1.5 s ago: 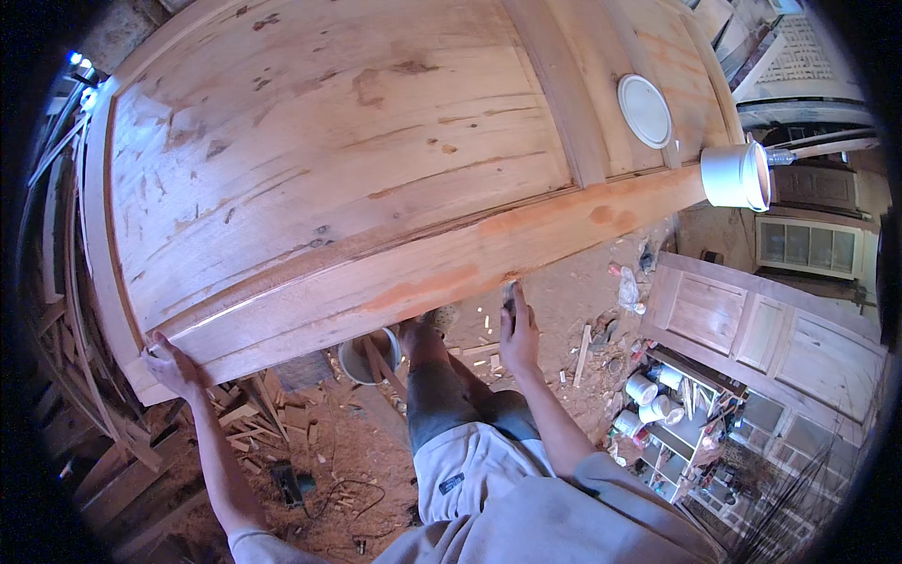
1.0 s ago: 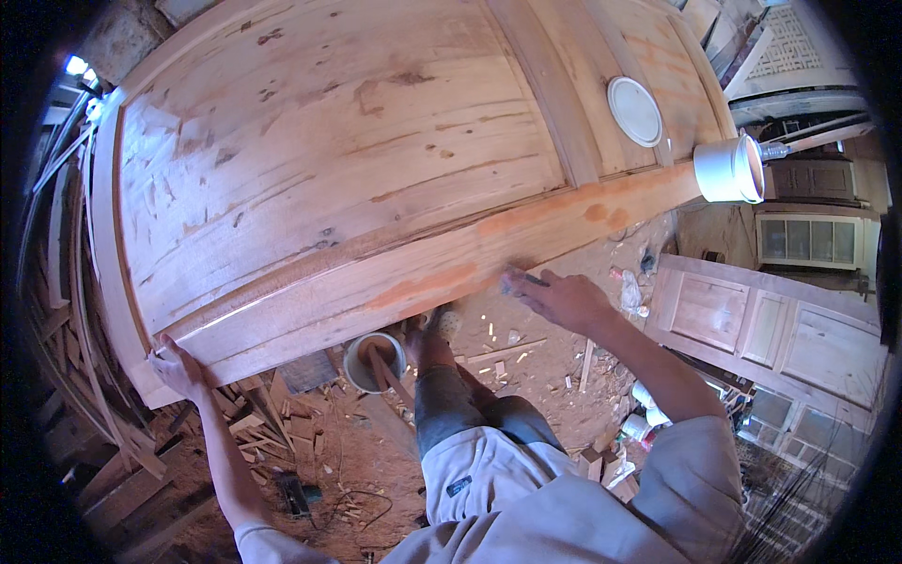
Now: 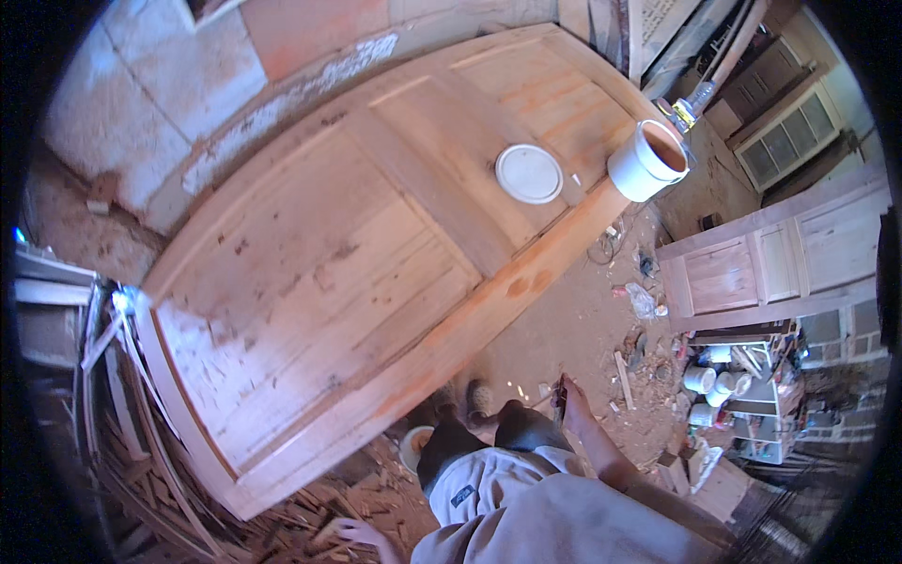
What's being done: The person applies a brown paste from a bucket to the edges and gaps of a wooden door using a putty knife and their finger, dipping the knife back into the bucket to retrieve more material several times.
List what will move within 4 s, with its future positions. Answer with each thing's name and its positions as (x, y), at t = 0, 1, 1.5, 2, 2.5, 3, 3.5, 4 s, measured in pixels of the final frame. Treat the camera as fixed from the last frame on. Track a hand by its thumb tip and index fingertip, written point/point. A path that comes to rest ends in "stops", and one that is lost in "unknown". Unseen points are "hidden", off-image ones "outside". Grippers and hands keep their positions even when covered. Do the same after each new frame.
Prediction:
putty knife: (560, 398) (569, 316) (600, 264) (572, 270) (681, 175) (654, 148) (639, 149) (639, 147)
left hand: (343, 509)/(334, 510) (505, 439)/(494, 440) (518, 415)/(508, 419) (482, 428)/(484, 426) (506, 405)/(506, 405) (576, 368)/(569, 371) (586, 399)/(585, 399) (584, 378)/(577, 380)
right hand: (565, 376)/(558, 385) (574, 315)/(578, 325) (606, 259)/(608, 268) (576, 270)/(578, 268) (686, 186)/(682, 188) (667, 155)/(657, 151) (652, 147)/(649, 150) (651, 148)/(650, 152)

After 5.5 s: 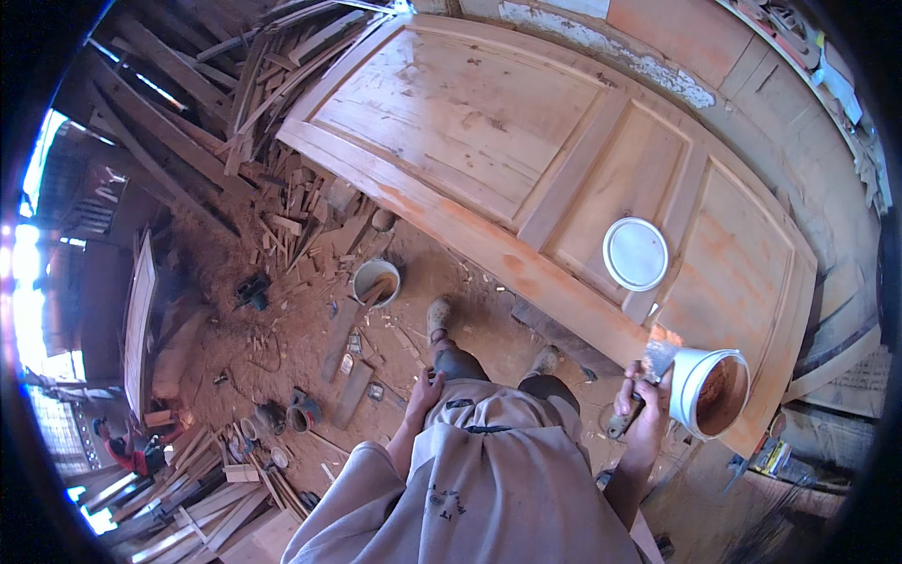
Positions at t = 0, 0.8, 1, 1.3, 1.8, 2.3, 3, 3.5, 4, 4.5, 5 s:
putty knife: (647, 376) (444, 261) (448, 260) (460, 268) (469, 277) (479, 294) (453, 251) (491, 277) (489, 299) (487, 306) (508, 287)
left hand: (443, 373)/(431, 369) (332, 275)/(335, 280) (353, 274)/(357, 274) (345, 276)/(347, 278) (342, 263)/(344, 266) (341, 264)/(344, 268) (345, 286)/(347, 290) (344, 290)/(347, 295) (349, 275)/(350, 278) (343, 271)/(345, 273) (349, 277)/(353, 279)
right hand: (642, 380)/(660, 344) (438, 269)/(455, 256) (440, 266)/(458, 253) (450, 275)/(467, 261) (458, 288)/(475, 271) (470, 299)/(488, 284) (448, 257)/(455, 250) (488, 283)/(491, 276) (479, 306)/(496, 291) (480, 312)/(499, 298) (503, 295)/(508, 285)

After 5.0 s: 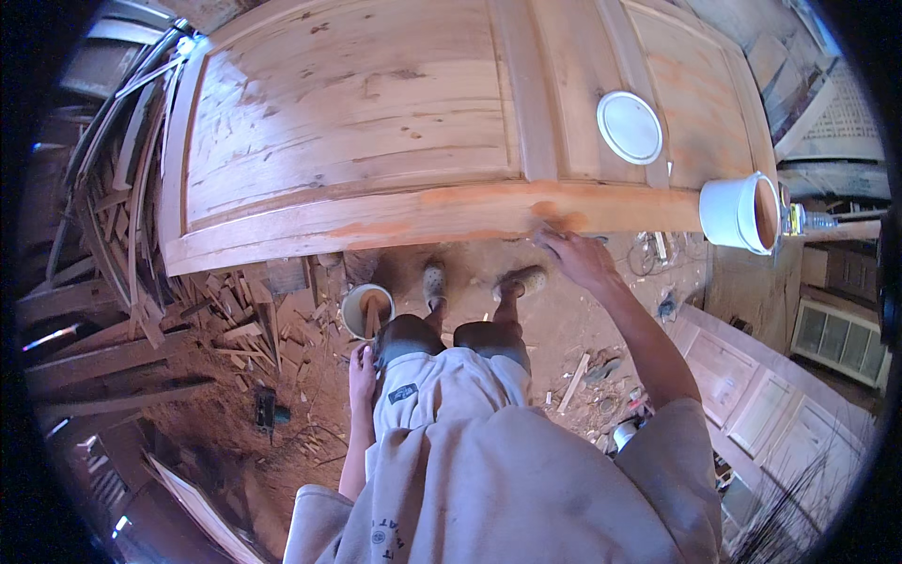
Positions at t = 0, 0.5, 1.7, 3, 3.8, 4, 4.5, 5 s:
putty knife: (547, 238) (543, 292) (443, 290) (352, 253) (625, 301) (733, 281) (740, 195) (765, 209)
left hand: (366, 349)/(367, 346) (368, 348)/(367, 347) (380, 393)/(382, 395) (392, 400)/(398, 397) (340, 325)/(348, 329) (347, 289)/(353, 292) (425, 294)/(428, 298) (436, 327)/(439, 328)
right hand: (550, 249)/(542, 236) (537, 286)/(537, 266) (445, 269)/(432, 270) (359, 260)/(357, 252) (637, 297)/(623, 297) (734, 293)/(733, 280) (743, 195)/(742, 194) (768, 211)/(763, 218)

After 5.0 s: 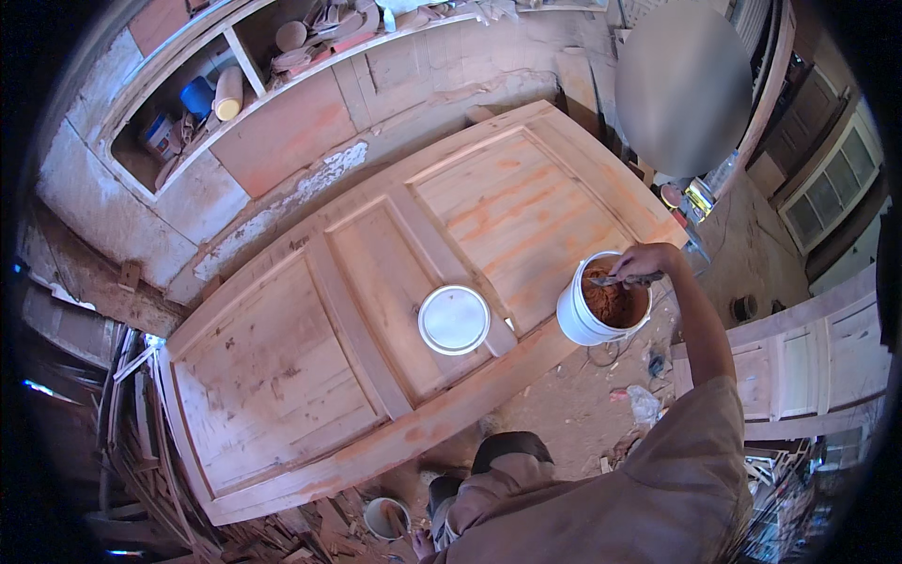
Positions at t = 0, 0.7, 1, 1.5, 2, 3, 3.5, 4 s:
putty knife: (617, 279) (628, 316) (638, 299) (603, 327) (396, 510) (341, 518) (297, 507) (302, 503)
left hand: (413, 523)/(420, 522) (417, 523)/(420, 522) (412, 524)/(415, 521) (388, 534)/(388, 532) outside/(283, 562) (203, 512)/(202, 518) (207, 508)/(207, 512) (206, 505)/(207, 511)
right hand: (619, 279)/(622, 287) (631, 316)/(624, 314) (634, 311)/(638, 308) (616, 316)/(598, 307) (402, 497)/(379, 496) (343, 508)/(339, 517) (298, 514)/(295, 496) (302, 511)/(302, 495)

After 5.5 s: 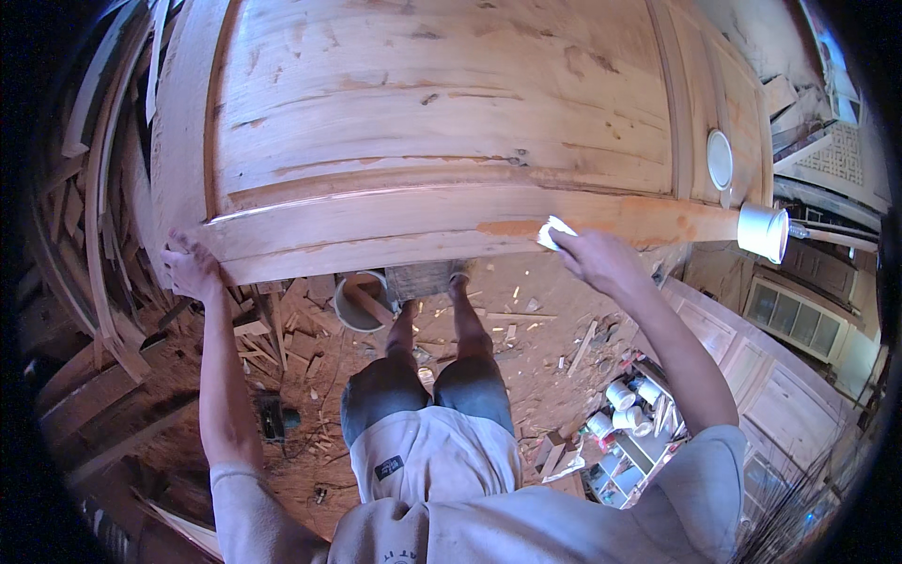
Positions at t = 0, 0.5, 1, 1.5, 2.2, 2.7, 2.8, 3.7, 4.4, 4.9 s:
putty knife: (562, 240) (480, 250) (461, 260) (427, 255) (485, 242) (427, 274) (411, 262) (374, 265) (445, 244) (520, 288)
right hand: (563, 255)/(559, 241) (475, 266)/(484, 231) (453, 275)/(466, 240) (420, 271)/(434, 237) (483, 258)/(478, 240) (430, 289)/(428, 253) (406, 281)/(411, 245) (369, 283)/(374, 248) (445, 263)/(439, 243) (532, 256)/(514, 280)

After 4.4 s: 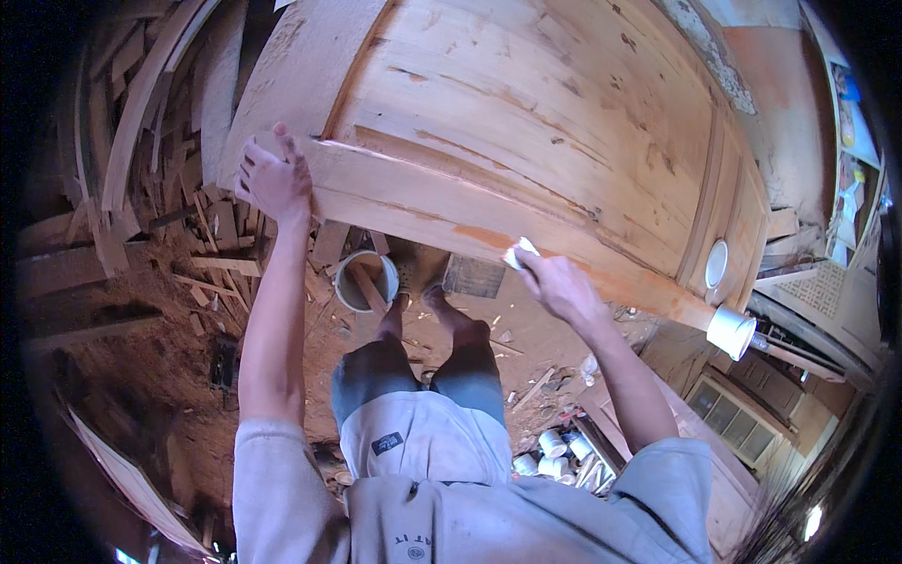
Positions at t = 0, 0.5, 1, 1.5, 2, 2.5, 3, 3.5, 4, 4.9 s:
putty knife: (527, 259) (573, 313) (582, 320) (561, 304) (524, 303) (447, 245) (431, 244) (400, 258) (463, 234) (440, 294)
left hand: (282, 127)/(248, 142) (280, 129)/(248, 142) (269, 133)/(242, 147) (273, 132)/(246, 144) (272, 134)/(246, 147) (275, 136)/(251, 146) (271, 136)/(252, 146) (269, 139)/(251, 148) (271, 133)/(251, 141) (317, 343)/(313, 345)
right hand: (524, 274)/(520, 257) (588, 291)/(571, 305) (599, 297)/(583, 316) (578, 280)/(561, 292) (537, 276)/(515, 264) (435, 254)/(461, 224) (416, 257)/(437, 229) (395, 274)/(410, 240) (462, 247)/(459, 230) (433, 297)/(444, 268)

